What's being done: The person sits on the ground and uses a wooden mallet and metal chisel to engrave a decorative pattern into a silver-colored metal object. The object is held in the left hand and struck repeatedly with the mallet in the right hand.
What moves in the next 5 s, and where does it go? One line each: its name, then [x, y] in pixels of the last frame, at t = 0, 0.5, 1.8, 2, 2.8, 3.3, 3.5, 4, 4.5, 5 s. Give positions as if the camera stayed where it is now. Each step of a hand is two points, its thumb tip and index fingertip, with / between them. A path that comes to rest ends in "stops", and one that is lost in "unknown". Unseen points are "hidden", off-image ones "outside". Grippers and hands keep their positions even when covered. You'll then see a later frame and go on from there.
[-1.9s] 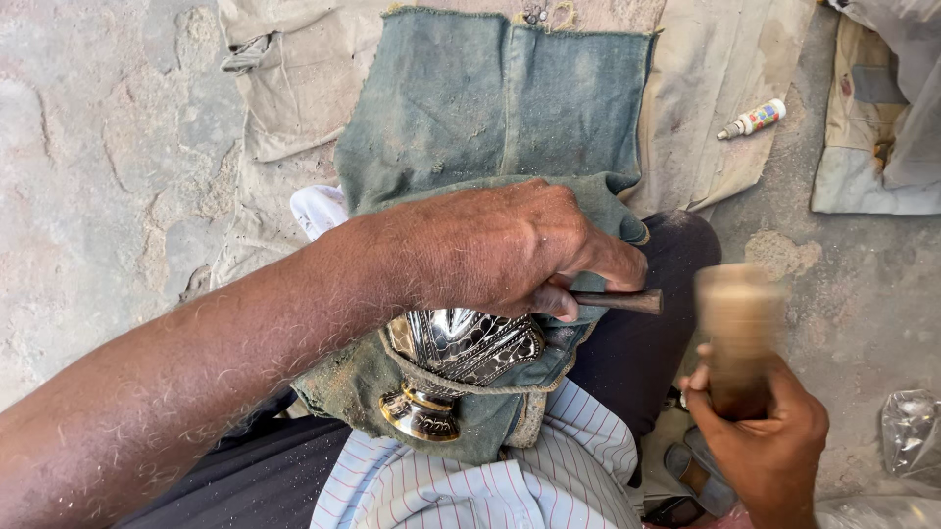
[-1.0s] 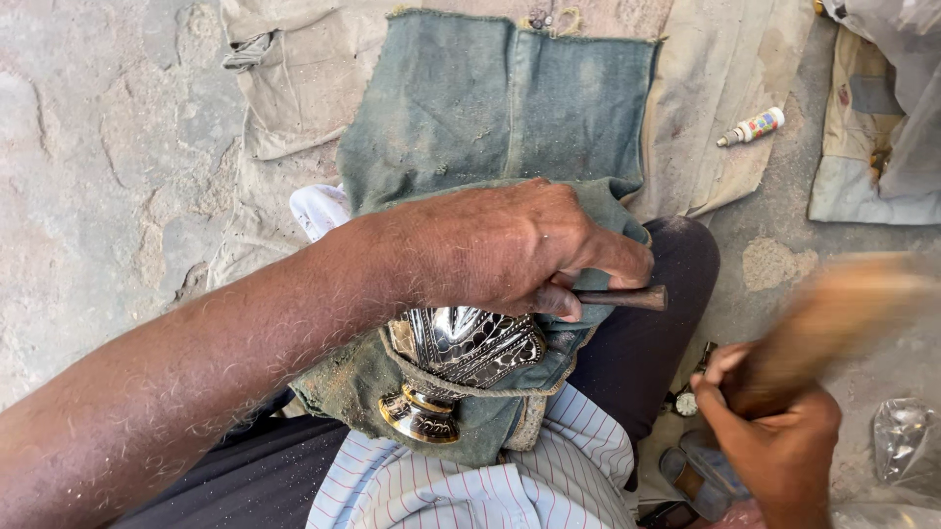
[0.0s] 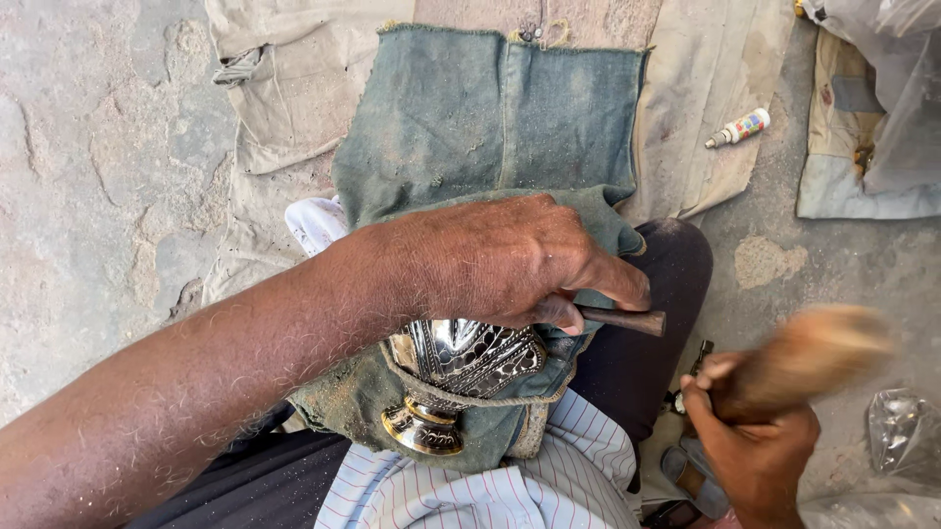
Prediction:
wooden mallet stick: [797, 367] [719, 368] [780, 243] [784, 242] [701, 274] [753, 241] [694, 261] [689, 246] [813, 276] [725, 215]
metal chisel: [610, 316] [617, 325] [583, 250] [584, 249] [580, 251] [584, 245] [579, 247] [576, 239] stops
left hand: [599, 344]/[672, 307] [582, 351]/[653, 325] [574, 275]/[598, 220] [568, 279]/[588, 227] [563, 278]/[590, 227] [570, 272]/[591, 220] [564, 273]/[584, 220] [569, 266]/[591, 211] [563, 268]/[581, 218] [558, 270]/[584, 217]
right hand: [697, 382]/[720, 371] [689, 393]/[711, 368] [751, 330]/[763, 294] [752, 328]/[756, 289] [729, 322]/[738, 288] [741, 319]/[748, 285] [740, 325]/[735, 279] [738, 326]/[737, 291] [743, 286]/[773, 250] [731, 297]/[736, 262]

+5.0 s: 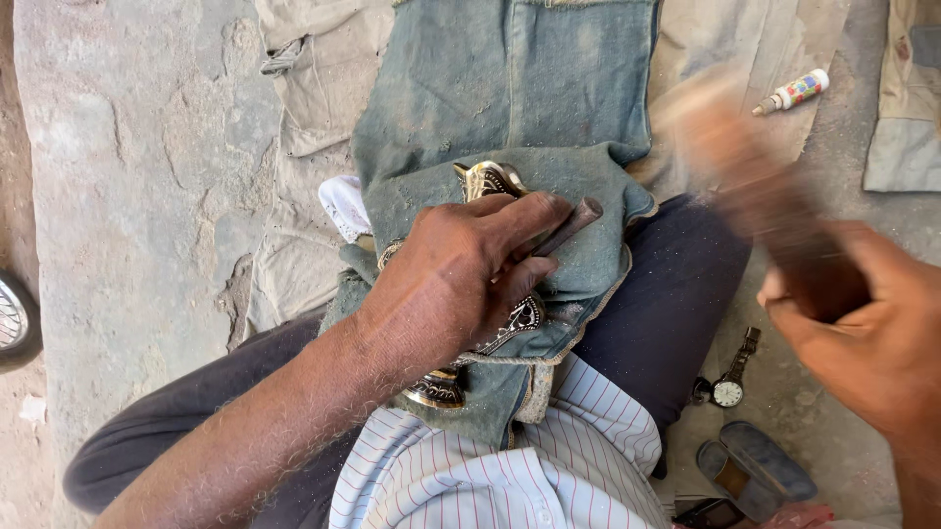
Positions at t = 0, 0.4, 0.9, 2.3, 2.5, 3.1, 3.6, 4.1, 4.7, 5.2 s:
wooden mallet stick: [765, 203] [886, 244] [766, 216] hidden hidden [765, 304] outside [811, 224] [925, 255] [885, 184]
metal chisel: [566, 229] [569, 232] [569, 239] hidden hidden [619, 192] [630, 187] [638, 195] [633, 202] [631, 203]
left hand: [552, 265]/[576, 208] [557, 266]/[575, 210] [566, 262]/[586, 210] [527, 330]/[540, 296] [543, 347]/[536, 315] [618, 247]/[618, 184] [611, 228]/[639, 159] [612, 233]/[635, 172] [608, 235]/[639, 173] [614, 239]/[637, 173]
right hand: [772, 294]/[777, 255] [783, 284]/[811, 241] [794, 306]/[794, 262] unknown

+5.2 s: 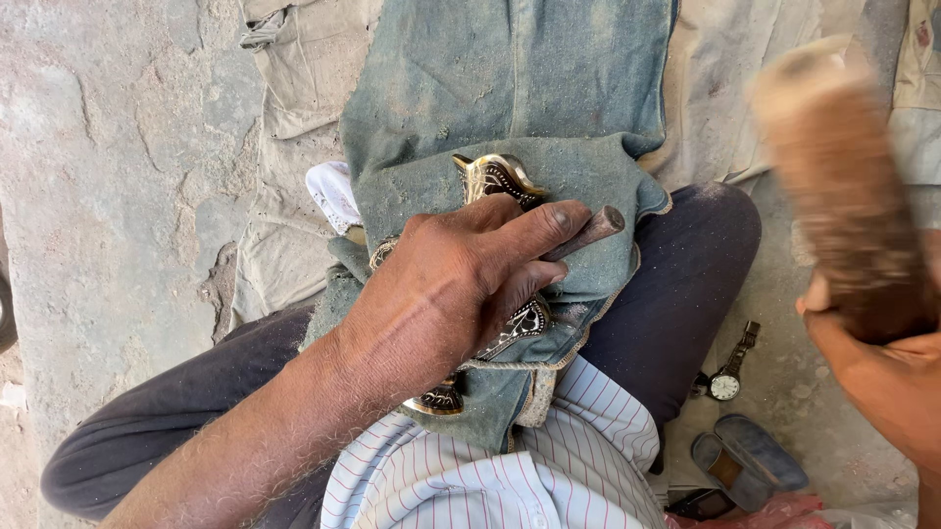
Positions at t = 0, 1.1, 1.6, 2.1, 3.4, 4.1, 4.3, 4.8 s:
wooden mallet stick: [850, 198] [911, 264] [937, 233] [925, 316] [796, 300] outside outside outside
metal chisel: [582, 237] [589, 242] [574, 216] [589, 224] [425, 259] [478, 285] [491, 281] [496, 289]
left hand: [565, 274]/[589, 204] [567, 276]/[592, 214] [563, 268]/[565, 219] [566, 267]/[592, 206] [450, 297]/[439, 244] [470, 325]/[499, 257] [479, 324]/[509, 253] [480, 332]/[513, 255]
right hand: [816, 286]/[837, 262] [812, 331]/[829, 287] [829, 312]/[858, 266] [871, 278]/[918, 232] [726, 347]/[755, 302] [925, 383]/[937, 319] [926, 380]/outside [911, 375]/[920, 299]

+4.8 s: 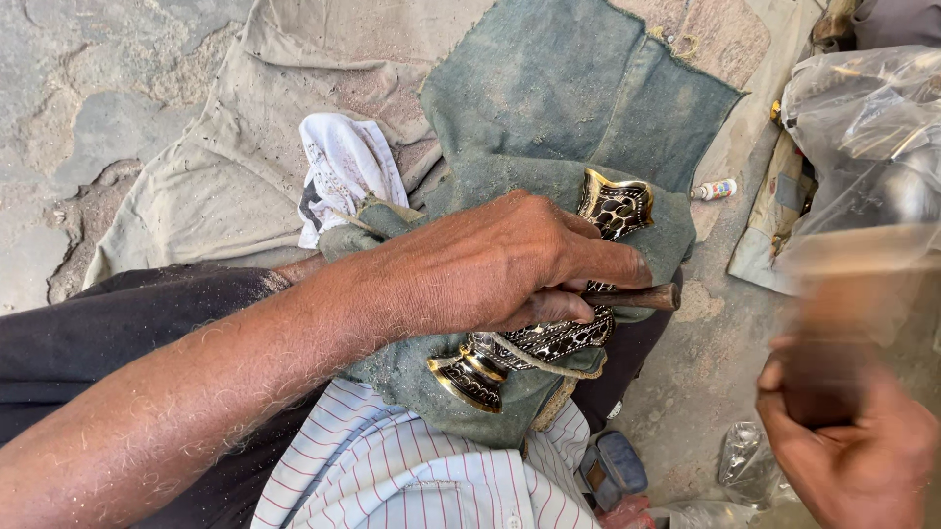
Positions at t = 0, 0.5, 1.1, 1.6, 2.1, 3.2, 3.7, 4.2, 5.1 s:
wooden mallet stick: [841, 326] [807, 321] [761, 331] [800, 330] [818, 321] [893, 302] [882, 301] [785, 311] [665, 371]
metal chisel: [625, 297] [621, 292] [619, 295] [622, 299] [628, 296] [644, 297] [618, 297] [629, 301] [493, 233]
left hand: [594, 331]/[653, 273] [594, 329]/[654, 270] [593, 330]/[650, 269] [601, 336]/[647, 281] [605, 330]/[650, 279] [621, 330]/[653, 286] [595, 328]/[624, 281] [602, 334]/[639, 278] [509, 294]/[505, 236]
right hand: [767, 389]/[780, 347] [769, 369]/[787, 333] [779, 377]/[792, 366] [792, 377]/[803, 354] [792, 380]/[815, 340] [793, 357]/[818, 333] [808, 367]/[847, 334] [798, 369]/[825, 350] [614, 405]/[633, 367]

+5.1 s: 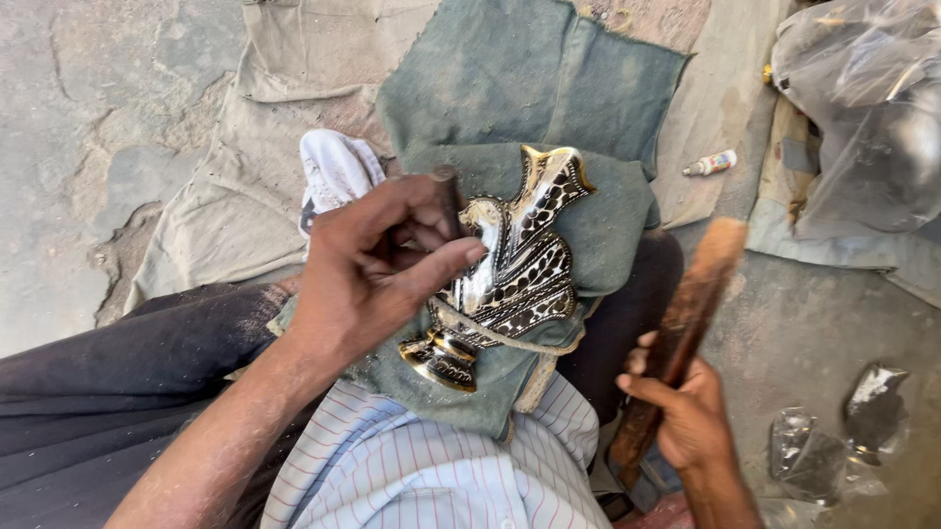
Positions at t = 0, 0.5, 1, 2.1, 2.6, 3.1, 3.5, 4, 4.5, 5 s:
wooden mallet stick: [679, 345] [795, 423] [866, 283] [751, 286] [892, 343] [764, 254] [760, 279] [850, 366] [764, 250] [854, 323]
metal chisel: [447, 203] [529, 264] [507, 265] [510, 262] [528, 254] [520, 266] [509, 265] [496, 264] [495, 263] [506, 271]
left hand: [469, 257]/[459, 205] [523, 306]/[539, 245] [510, 298]/[511, 250] [507, 294]/[520, 241] [515, 292]/[526, 237] [525, 293]/[534, 237] [555, 277]/[577, 205] [495, 302]/[502, 243] [545, 269]/[556, 201] [547, 284]/[562, 218]
right hand: [630, 385]/[646, 346] [745, 420]/[801, 310] [773, 375]/[797, 340] [791, 345]/[807, 324] [807, 339]/[840, 347] [790, 341]/[824, 365] [780, 347]/[810, 342] [828, 319]/[814, 321] [796, 321]/[801, 308] [789, 296]/[805, 269]

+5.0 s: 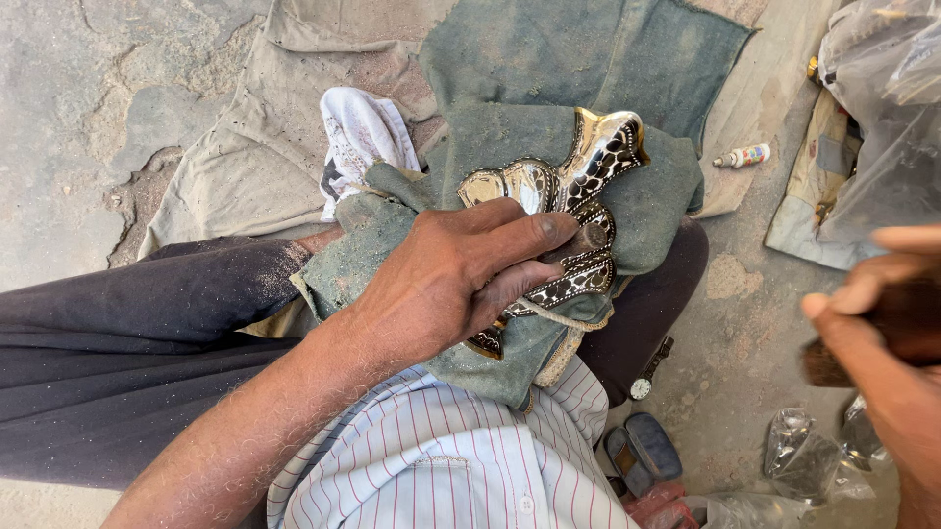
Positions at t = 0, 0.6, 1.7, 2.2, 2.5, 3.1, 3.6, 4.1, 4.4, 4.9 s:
wooden mallet stick: [890, 331] [920, 270] [902, 291] [779, 292] [887, 291] [896, 325] [884, 331] [765, 291] [885, 300] [839, 269]
metal chisel: [570, 245] [530, 226] [584, 250] [593, 254] [595, 251] [591, 251] [596, 250] [586, 247] stops
left hand: [615, 262]/[639, 193] [561, 261]/[574, 202] [566, 278]/[606, 231] [571, 279]/[609, 235] [573, 281]/[615, 234] [569, 281]/[612, 233] [570, 281]/[616, 226] [568, 279]/[614, 227] stops
right hand: [823, 299]/[843, 273] [818, 309]/[838, 300] [808, 354]/[816, 299] [784, 339]/[806, 288] [785, 332]/[796, 284] [812, 337]/[834, 300] [791, 305]/[805, 293] [803, 333]/[819, 291] [797, 335]/[804, 287] [780, 320]/[797, 287]

